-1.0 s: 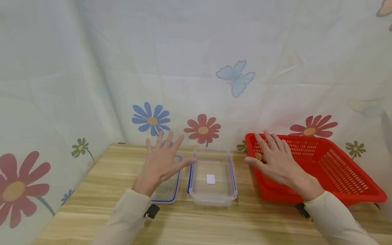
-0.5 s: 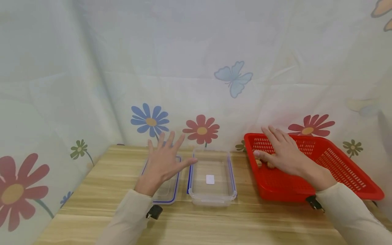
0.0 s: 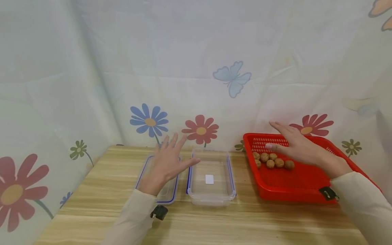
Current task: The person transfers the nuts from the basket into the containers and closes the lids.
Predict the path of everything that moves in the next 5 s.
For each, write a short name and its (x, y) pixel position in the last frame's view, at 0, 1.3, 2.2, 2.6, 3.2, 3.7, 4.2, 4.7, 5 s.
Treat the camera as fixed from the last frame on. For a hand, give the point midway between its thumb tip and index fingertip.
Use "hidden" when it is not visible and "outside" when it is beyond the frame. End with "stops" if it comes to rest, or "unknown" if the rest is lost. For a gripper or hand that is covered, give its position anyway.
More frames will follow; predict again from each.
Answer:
brown walnut: (289, 165) (289, 165) (289, 165) (289, 165) (287, 164) (287, 153) (266, 140) (246, 141) (237, 145)
left hand: (189, 146) (192, 151) (190, 160) stops
right hand: (262, 135) (275, 134) (277, 151) (278, 157) (278, 162) (277, 152) (260, 140) (241, 141) (233, 145)

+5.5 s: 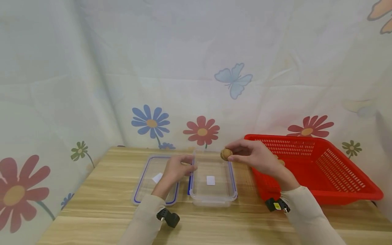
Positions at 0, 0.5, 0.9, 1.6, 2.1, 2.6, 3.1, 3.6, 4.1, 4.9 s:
brown walnut: (226, 154) (215, 163) (210, 169) (202, 181) (200, 186) (200, 195) stops
right hand: (222, 154) (212, 162) (207, 167) (198, 179) (197, 184) (195, 188) (196, 187) (207, 170) (225, 149) (247, 134)

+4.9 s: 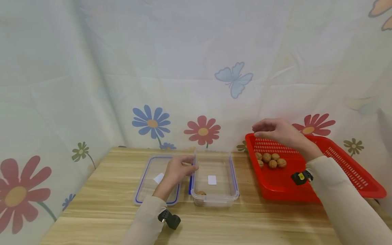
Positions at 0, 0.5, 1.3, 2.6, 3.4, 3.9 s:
brown walnut: (282, 163) (282, 163) (282, 163) (282, 164) (282, 161) (273, 148)
right hand: (248, 133) (258, 135) (269, 145) (273, 161) (273, 159) (266, 147)

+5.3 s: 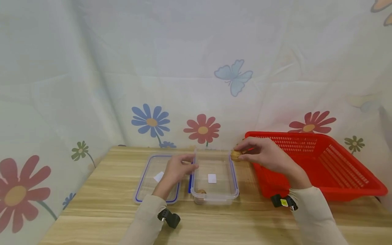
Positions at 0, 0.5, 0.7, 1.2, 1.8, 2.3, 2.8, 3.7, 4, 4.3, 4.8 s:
brown walnut: (236, 156) (227, 163) (224, 167) (218, 178) (214, 185) (215, 189) stops
right hand: (232, 154) (223, 161) (220, 165) (213, 176) (210, 183) (210, 188) (210, 189) (229, 159) (244, 139) (254, 134) (262, 145)

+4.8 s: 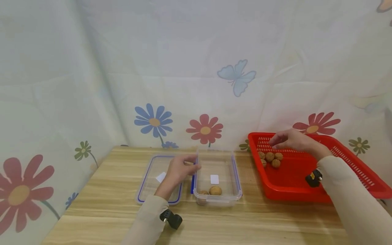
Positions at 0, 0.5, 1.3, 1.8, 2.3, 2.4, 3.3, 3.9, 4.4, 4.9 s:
brown walnut: (276, 163) (276, 163) (277, 165) (278, 166) (274, 158) (271, 156) (257, 143) (240, 155) (233, 172) (229, 182)
right hand: (265, 146) (267, 157) (268, 163) (269, 163) (265, 157) (264, 155) (252, 144) (237, 155) (227, 171) (223, 181)

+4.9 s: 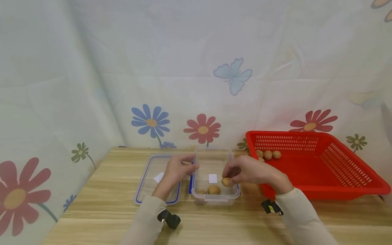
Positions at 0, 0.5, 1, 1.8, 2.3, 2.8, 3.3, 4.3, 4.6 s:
brown walnut: (227, 182) (226, 186) (226, 195) stops
right hand: (221, 180) (220, 185) (219, 185) (231, 161) (249, 134) (257, 132) (264, 140) (269, 152) (269, 156)

